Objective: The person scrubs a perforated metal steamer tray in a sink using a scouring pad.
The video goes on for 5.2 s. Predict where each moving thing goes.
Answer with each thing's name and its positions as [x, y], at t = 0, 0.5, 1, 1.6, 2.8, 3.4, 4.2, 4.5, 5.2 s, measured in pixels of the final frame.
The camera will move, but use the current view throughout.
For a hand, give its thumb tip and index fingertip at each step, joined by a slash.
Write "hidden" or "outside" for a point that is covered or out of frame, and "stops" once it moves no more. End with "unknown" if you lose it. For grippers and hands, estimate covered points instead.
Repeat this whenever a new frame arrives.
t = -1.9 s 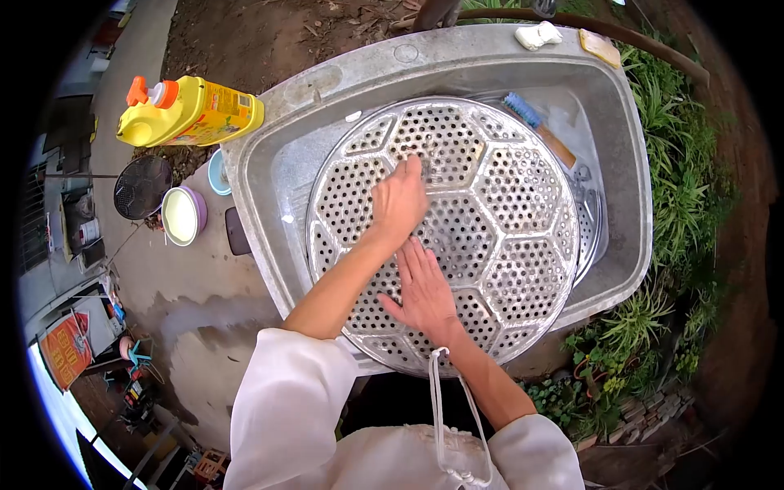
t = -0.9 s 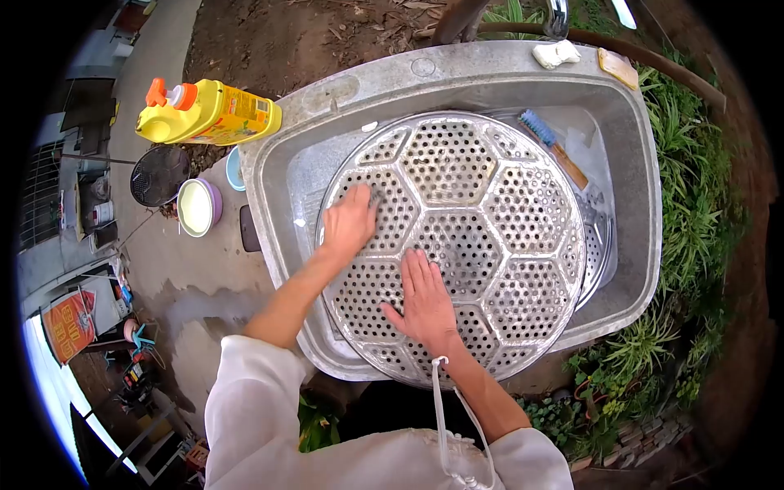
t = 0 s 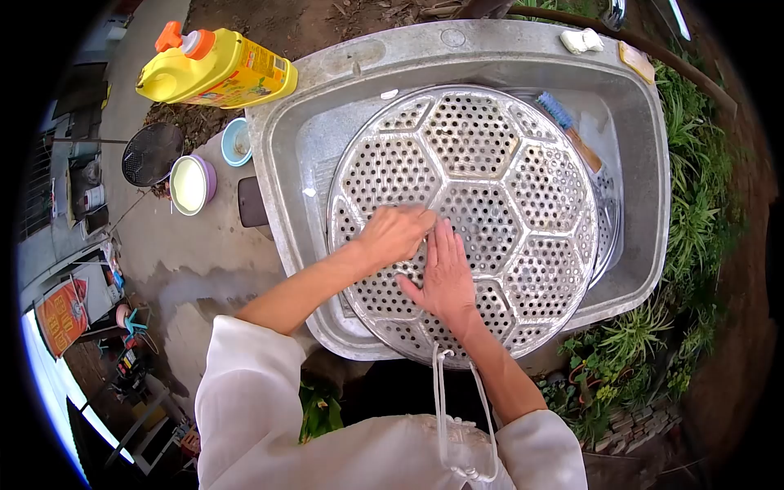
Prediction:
round perforated metal steamer tray: [466, 228] [467, 227] [469, 226] [466, 225] [470, 222] [472, 223] [482, 230] [465, 255] [467, 243]
grey steel wool scouring pad: [432, 224] [395, 223] hidden hidden hidden [414, 209] [401, 134] [373, 200] [361, 274]
left hand: [410, 231]/[411, 223] [383, 228]/[385, 221] [413, 219]/[413, 212] [434, 158]/[435, 152] [453, 143]/[452, 138] [408, 211]/[404, 204] [407, 137]/[395, 128] [381, 209]/[371, 198] [366, 277]/[352, 268]

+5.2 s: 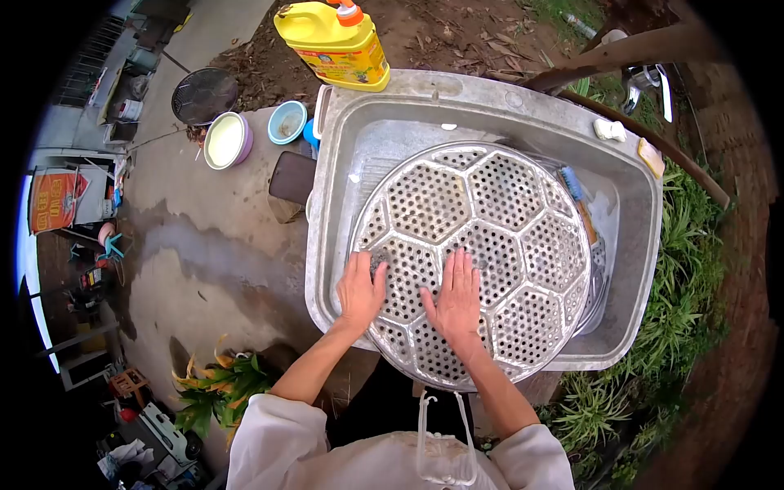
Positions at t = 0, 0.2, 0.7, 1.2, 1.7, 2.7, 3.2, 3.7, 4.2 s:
round perforated metal steamer tray: [475, 265] [472, 258] [478, 252] [479, 252] [480, 252] [485, 251] stops
grey steel wool scouring pad: [379, 260] [388, 186] [386, 201] [381, 225] [404, 205] [449, 169] [444, 223] [465, 206] [484, 191]
left hand: [383, 264]/[372, 253] [391, 190]/[384, 189] [386, 207]/[383, 202] [385, 226]/[380, 223] [417, 199]/[413, 194] [450, 175]/[444, 170] [445, 218]/[442, 212] [462, 192]/[463, 189] [474, 195]/[479, 192]
right hand: [424, 289]/[455, 255] [420, 284]/[451, 249] [421, 270]/[454, 237] unknown

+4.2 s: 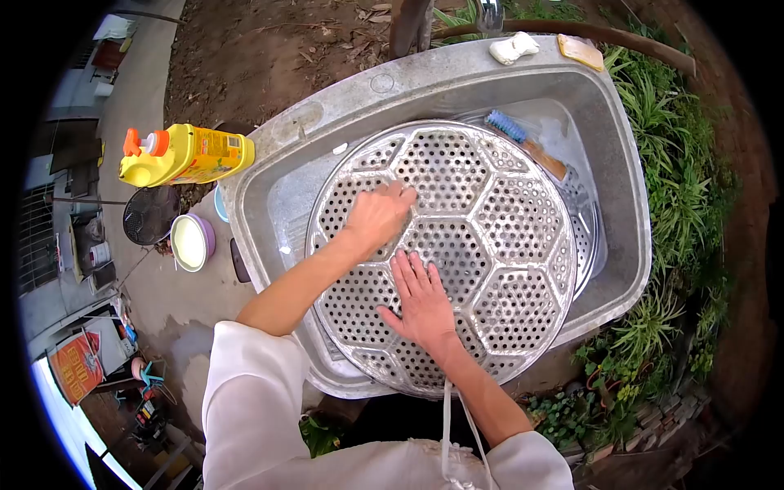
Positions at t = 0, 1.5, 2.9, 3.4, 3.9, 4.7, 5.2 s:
grey steel wool scouring pad: [405, 196] [404, 234] [353, 246] hidden hidden [395, 177] [396, 166]
left hand: [397, 207]/[401, 201] [405, 235]/[397, 235] [357, 236]/[348, 230] [388, 204]/[380, 201] [399, 214]/[402, 205] [381, 191]/[391, 184] [380, 178]/[388, 173]
right hand: [382, 306]/[398, 260] [377, 302]/[413, 252] [368, 296]/[382, 251] [369, 296]/[375, 256] unknown

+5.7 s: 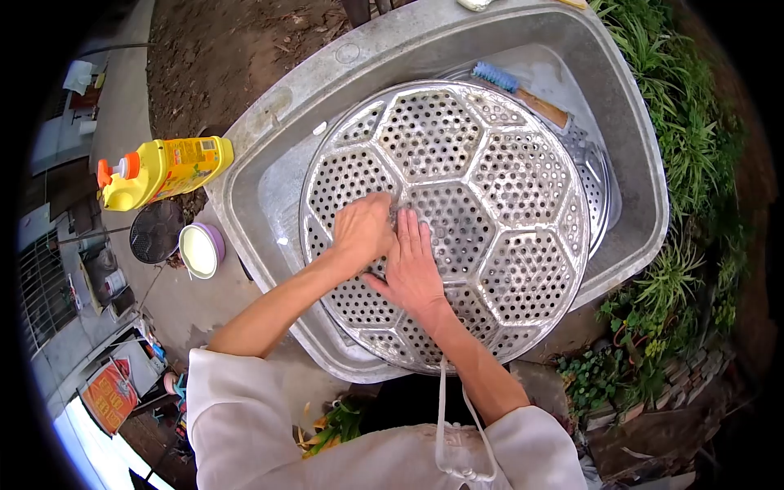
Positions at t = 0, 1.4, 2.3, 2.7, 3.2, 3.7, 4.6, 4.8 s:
round perforated metal steamer tray: [446, 228] [444, 229] [440, 228] [436, 241] [447, 236] [436, 239] [438, 231] [442, 227]
grey steel wool scouring pad: [392, 208] [336, 230] [326, 197] [322, 182] [355, 297] [324, 262] [321, 170] [322, 194]
left hand: [385, 219]/[383, 210] [327, 244]/[334, 235] [371, 202]/[365, 197] [329, 186]/[319, 175] [361, 302]/[346, 295] [326, 269]/[319, 265] [321, 188]/[316, 180] [323, 207]/[317, 197]
right hand: [365, 275]/[394, 223] [402, 250]/[409, 210] [375, 267]/[366, 240] [574, 217]/[600, 205] [470, 86]/[478, 63] [387, 306]/[390, 261] [384, 299]/[384, 255] [382, 298]/[382, 254]

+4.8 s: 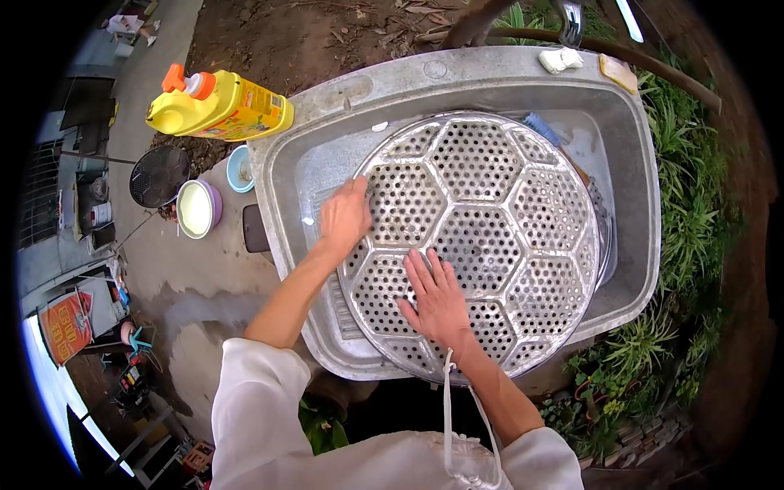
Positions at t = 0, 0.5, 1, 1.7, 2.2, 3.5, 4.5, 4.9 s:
grey steel wool scouring pad: [366, 187] [380, 136] [380, 137] [379, 139] hidden [416, 152] [376, 229] [376, 227]
left hand: [363, 200]/[362, 189] [379, 148]/[374, 137] [369, 174]/[370, 166] [377, 151]/[371, 147] [428, 213]/[433, 207] [414, 171]/[418, 165] [382, 235]/[372, 230] [380, 235]/[370, 228]

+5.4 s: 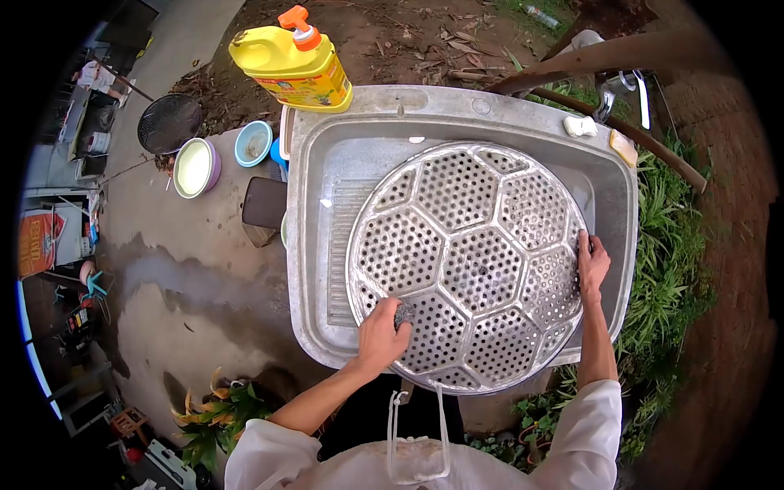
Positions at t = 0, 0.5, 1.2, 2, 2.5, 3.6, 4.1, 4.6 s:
round perforated metal steamer tray: [474, 268] [450, 265] [455, 260] [464, 263] [465, 271] [382, 303] [323, 294] [445, 274]
grey steel wool scouring pad: [399, 315] [351, 284] [388, 252] [413, 204] [330, 276] [310, 405] [302, 393] [356, 371]
left hand: [403, 322]/[397, 306] [356, 286]/[343, 276] [384, 255]/[385, 249] [406, 209]/[406, 200] [342, 266]/[331, 260] [308, 386]/[307, 376] [288, 373]/[289, 367] [363, 352]/[363, 339]
right hand: [583, 231]/[588, 237] [414, 266]/[438, 233] [393, 295]/[411, 257] [394, 294]/[421, 255] [553, 328]/[575, 329] [516, 279]/[518, 298] [444, 267]/[448, 266] [576, 276]/[570, 285]

